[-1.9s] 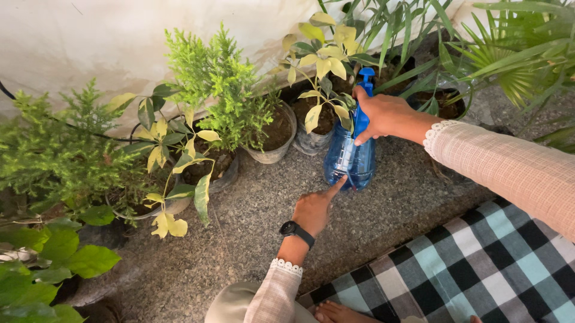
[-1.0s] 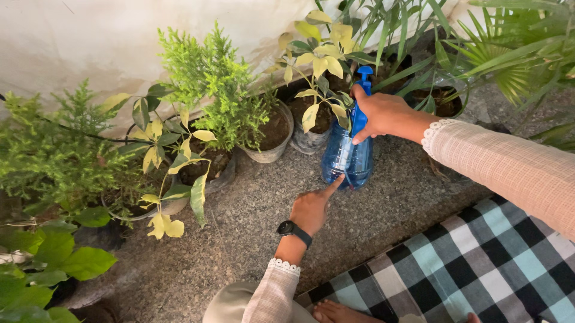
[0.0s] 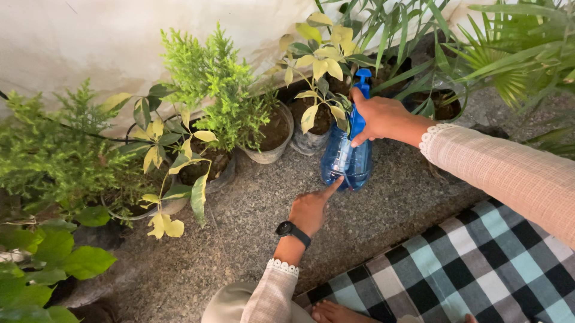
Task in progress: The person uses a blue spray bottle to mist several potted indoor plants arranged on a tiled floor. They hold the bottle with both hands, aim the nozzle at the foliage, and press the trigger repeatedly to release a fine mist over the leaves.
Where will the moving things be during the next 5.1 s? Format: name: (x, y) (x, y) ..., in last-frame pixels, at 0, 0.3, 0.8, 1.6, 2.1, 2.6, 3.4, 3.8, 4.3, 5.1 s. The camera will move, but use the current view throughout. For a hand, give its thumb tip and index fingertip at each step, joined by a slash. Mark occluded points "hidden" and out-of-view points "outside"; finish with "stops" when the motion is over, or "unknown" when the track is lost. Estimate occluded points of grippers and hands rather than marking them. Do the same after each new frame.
blue spray bottle: (349, 140) (350, 140) (350, 140) (350, 140) (350, 140) (350, 141) (359, 151) (358, 157) stops
left hand: (324, 205)/(342, 176) (325, 205)/(341, 176) (325, 204)/(341, 176) (325, 205)/(341, 177) (326, 205)/(341, 177) (325, 205)/(340, 177) (333, 192)/(344, 177) (333, 195)/(346, 176) stops
right hand: (356, 147)/(357, 93) (356, 147)/(360, 96) (356, 147)/(360, 96) (356, 148)/(359, 93) (356, 148)/(359, 92) (357, 148)/(360, 95) (363, 157)/(369, 112) (363, 164)/(366, 112) (364, 165)/(365, 109) (366, 165)/(363, 118)

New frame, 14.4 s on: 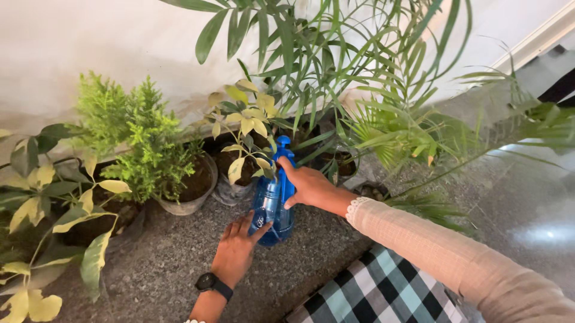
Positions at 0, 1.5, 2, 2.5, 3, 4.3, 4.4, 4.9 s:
right hand: (289, 209)/(281, 160) (289, 207)/(281, 166) (290, 206)/(282, 164) (291, 208)/(274, 171) stops

